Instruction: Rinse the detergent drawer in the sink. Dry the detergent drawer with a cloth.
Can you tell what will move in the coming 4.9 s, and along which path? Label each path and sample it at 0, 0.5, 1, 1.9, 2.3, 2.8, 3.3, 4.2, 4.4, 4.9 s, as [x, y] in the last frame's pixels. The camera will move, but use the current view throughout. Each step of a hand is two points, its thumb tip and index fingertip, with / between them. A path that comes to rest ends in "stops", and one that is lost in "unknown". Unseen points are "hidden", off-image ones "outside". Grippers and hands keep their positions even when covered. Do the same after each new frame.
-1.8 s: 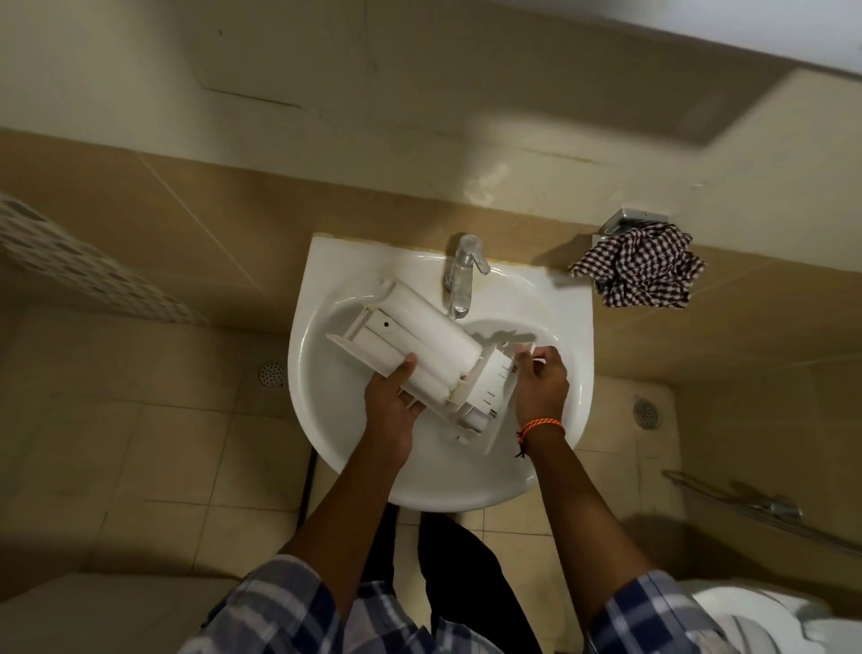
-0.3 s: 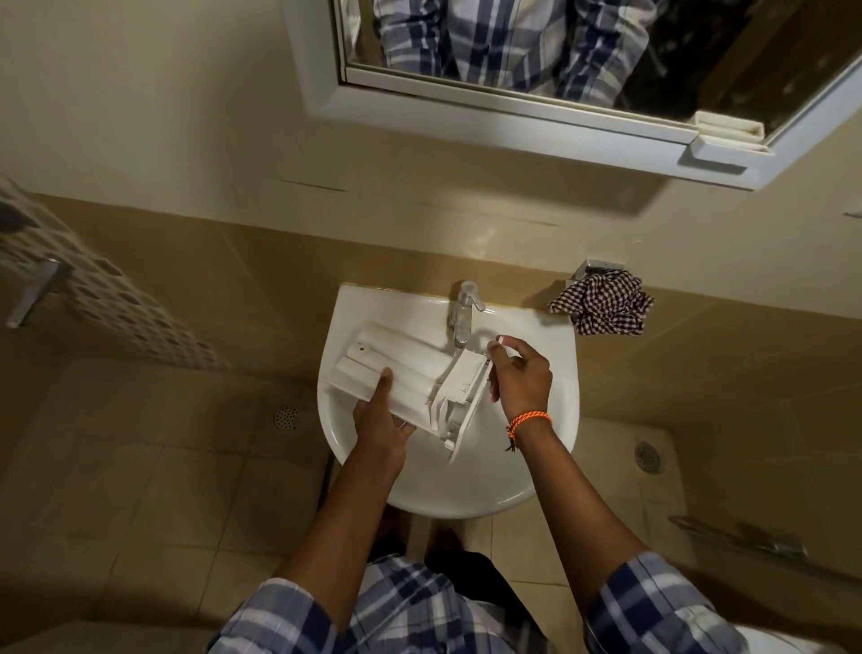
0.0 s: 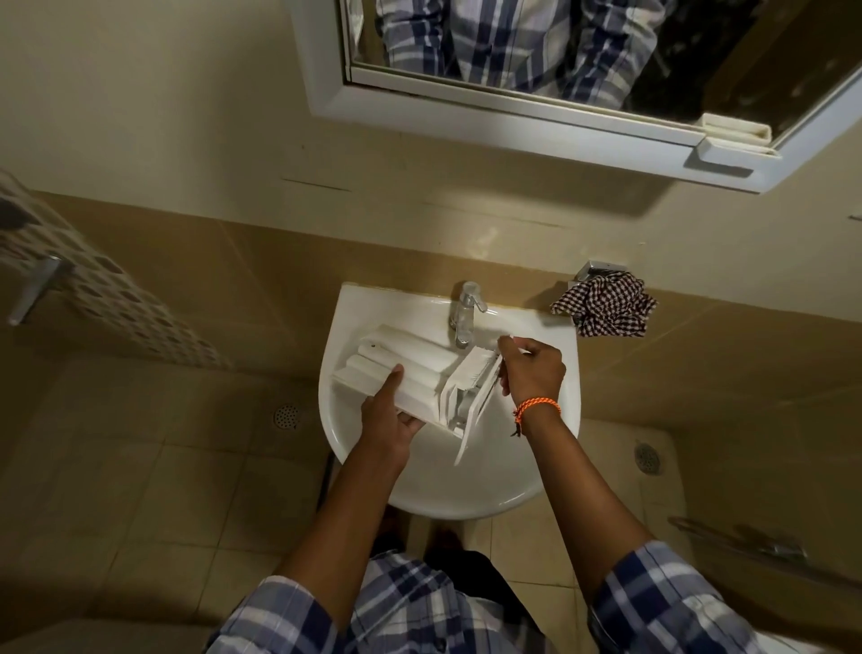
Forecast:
white plastic detergent drawer: [420, 383] [412, 392] [395, 387] [488, 352] [494, 362] [491, 357] [503, 367] [393, 524] [303, 616] outside
checkered cloth: [607, 303] [607, 303] [607, 303] [607, 303] [607, 303] [599, 300] [600, 320] [496, 448] [429, 520] outside
left hand: [407, 369]/[395, 374] [395, 372]/[389, 387] [384, 366]/[365, 365] [443, 338]/[453, 343] [475, 341]/[472, 348] [459, 330]/[443, 343] [473, 343]/[451, 352] [336, 509]/[365, 487] [202, 639]/[269, 566] outside
right hand: [506, 342]/[508, 345] [496, 342]/[490, 342] [470, 333]/[471, 326] [520, 345]/[514, 327] [534, 345]/[521, 343] [603, 338]/[611, 278] [595, 346]/[588, 312] [489, 462]/[497, 426] [413, 544]/[426, 501] outside

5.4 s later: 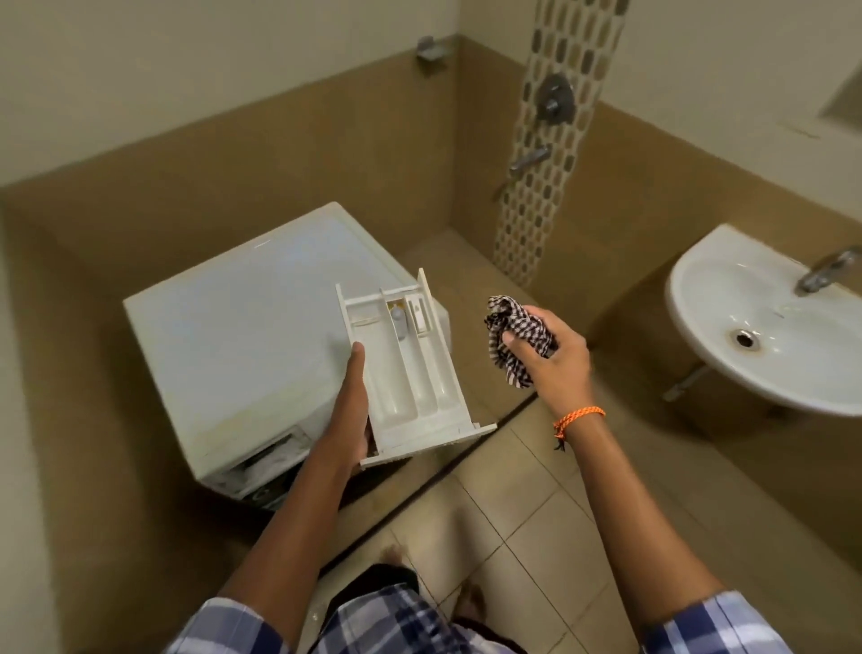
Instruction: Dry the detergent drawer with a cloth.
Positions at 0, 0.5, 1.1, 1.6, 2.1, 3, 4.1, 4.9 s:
white plastic detergent drawer: [407, 373] [273, 408] [223, 365] [219, 370] [211, 371] [222, 341] [209, 316] [179, 321]
checkered cloth: [517, 338] [275, 342] [197, 383] [193, 379] [175, 346] [190, 340] [188, 333] [164, 334]
left hand: [364, 340]/[386, 355] [203, 372]/[258, 378] [171, 355]/[239, 360] [164, 353]/[220, 350] [153, 351]/[200, 347] [167, 322]/[212, 319] [153, 296]/[195, 301] [112, 299]/[164, 311]
right hand: [506, 335]/[515, 313] [276, 336]/[281, 311] [215, 396]/[216, 383] [201, 396]/[200, 376] [187, 357]/[184, 335] [191, 354]/[189, 326] [187, 335]/[186, 320] [167, 353]/[151, 312]

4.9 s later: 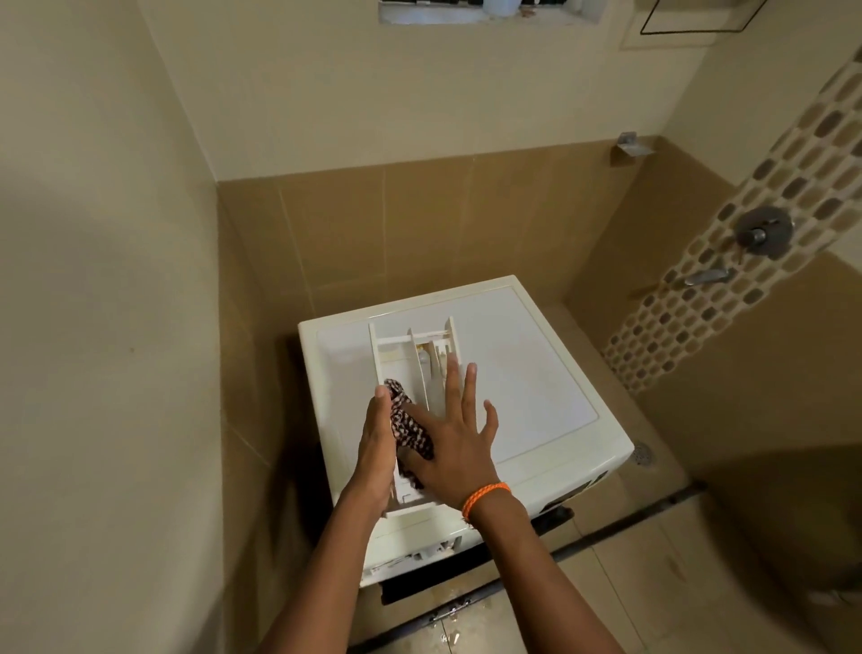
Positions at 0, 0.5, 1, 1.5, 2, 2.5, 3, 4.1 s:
white plastic detergent drawer: [422, 411] [423, 423] [415, 410] [397, 396] [393, 403] [409, 414] [399, 418] [410, 426]
checkered cloth: [408, 425] [394, 389] [391, 434] [430, 458] [368, 393] [382, 388] [376, 427] [384, 409]
left hand: [384, 381]/[391, 383] [382, 391]/[391, 389] [373, 385]/[369, 378] [349, 371]/[350, 370] [359, 389]/[390, 390] [369, 388]/[384, 378] [355, 393]/[369, 391] [371, 402]/[385, 391]
right hand: [402, 446]/[396, 393] [392, 403]/[384, 389] [383, 433]/[390, 454] [433, 417]/[429, 435] [370, 414]/[370, 390] [387, 413]/[377, 368] [391, 420]/[360, 387] [372, 408]/[376, 365]

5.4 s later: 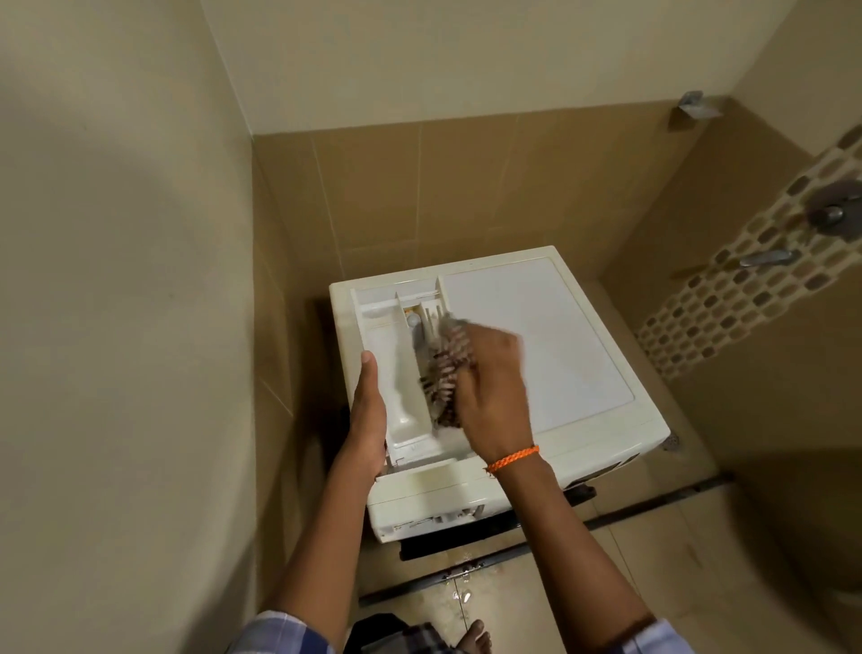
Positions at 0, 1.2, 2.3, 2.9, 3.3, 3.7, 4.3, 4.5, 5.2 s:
white plastic detergent drawer: [414, 375] [412, 381] [409, 375] [414, 382] [402, 379] [397, 365] [406, 358] [416, 351] [423, 355]
checkered cloth: [446, 368] [427, 418] [440, 393] [444, 402] [433, 415] [445, 450] [441, 382] [428, 403] [422, 424]
left hand: [369, 354]/[383, 358] [368, 353]/[368, 354] [365, 351]/[364, 352] [372, 354]/[370, 361] [360, 357]/[360, 357] [358, 343]/[367, 339] [364, 334]/[372, 328] [375, 334]/[384, 324] [386, 335]/[393, 322]
right hand: [468, 370]/[453, 329] [404, 407]/[424, 404] [417, 417]/[436, 370] [425, 391]/[437, 363] [424, 405]/[440, 401] [432, 416]/[465, 434] [430, 417]/[453, 380] [419, 429]/[430, 400] [442, 440]/[429, 435]

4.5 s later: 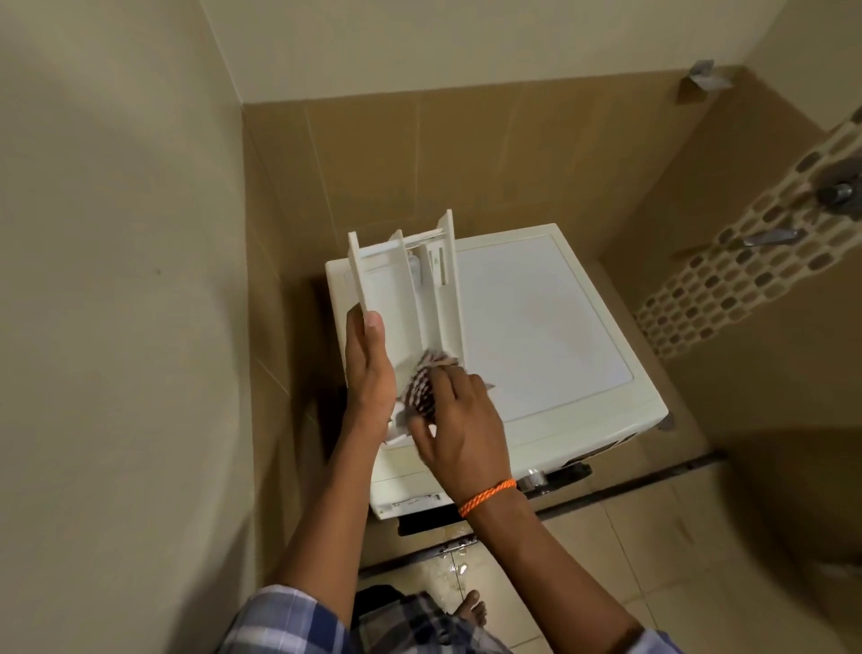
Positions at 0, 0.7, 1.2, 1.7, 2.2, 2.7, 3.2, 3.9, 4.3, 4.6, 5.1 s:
white plastic detergent drawer: [415, 330] [423, 334] [428, 336] [417, 344] [408, 347] [422, 343] [404, 326] [447, 347] [428, 340] [425, 356] [422, 360]
checkered cloth: [427, 383] [421, 404] [467, 397] [439, 412] [484, 355] [495, 358] [440, 341] [450, 262] [435, 362] [442, 357] [419, 282]
left hand: [373, 312]/[383, 302] [384, 313]/[391, 300] [382, 315]/[382, 299] [371, 324]/[372, 315] [351, 317]/[355, 333] [377, 316]/[394, 336] [404, 308]/[394, 296] [433, 330]/[444, 319] [403, 321]/[434, 338] [369, 304]/[395, 331] [370, 311]/[384, 324]
right hand: [418, 409]/[429, 380] [442, 420]/[429, 415] [491, 399]/[481, 398] [460, 421]/[450, 417] [476, 368]/[478, 342] [466, 373]/[481, 337] [414, 351]/[444, 309] [446, 290]/[445, 243] [447, 386]/[418, 362] [471, 368]/[441, 343] [427, 309]/[406, 267]

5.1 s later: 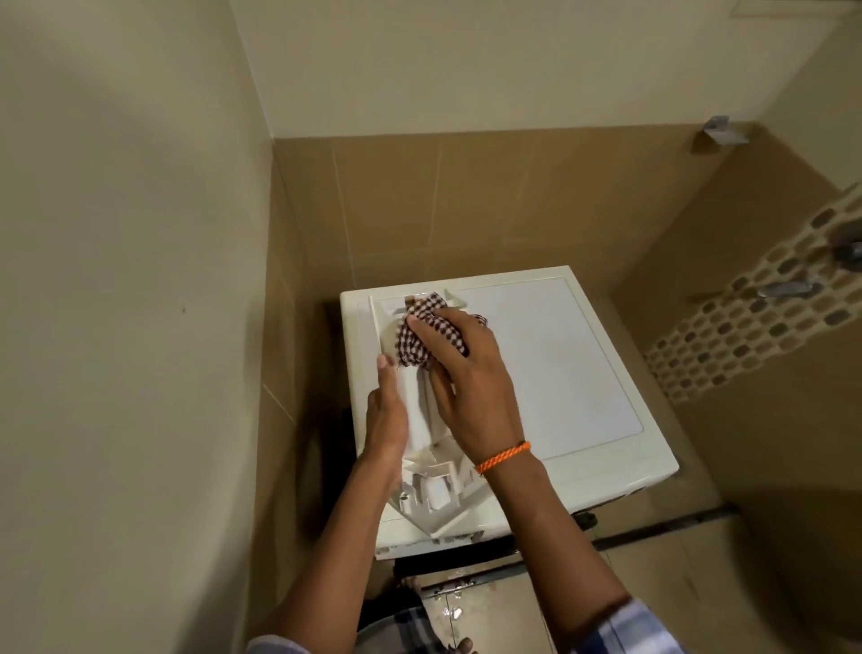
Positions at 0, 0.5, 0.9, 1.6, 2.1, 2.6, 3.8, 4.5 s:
white plastic detergent drawer: [431, 405] [441, 415] [405, 404] [420, 416] [400, 414] [406, 388] [419, 387] [419, 379]
checkered cloth: [434, 330] [457, 325] [442, 399] [455, 368] [450, 398] [441, 418] [478, 417] [449, 438]
left hand: [383, 355]/[395, 365] [389, 349]/[395, 365] [351, 353]/[375, 374] [365, 361]/[403, 373] [344, 366]/[386, 379] [372, 351]/[386, 358] [377, 356]/[383, 369] [380, 349]/[391, 357]
right hand: [440, 357]/[422, 316] [466, 351]/[443, 318] [457, 424]/[430, 394] [466, 394]/[453, 358] [470, 420]/[448, 389] [465, 441]/[436, 413] [480, 431]/[472, 409] [444, 454]/[439, 422]

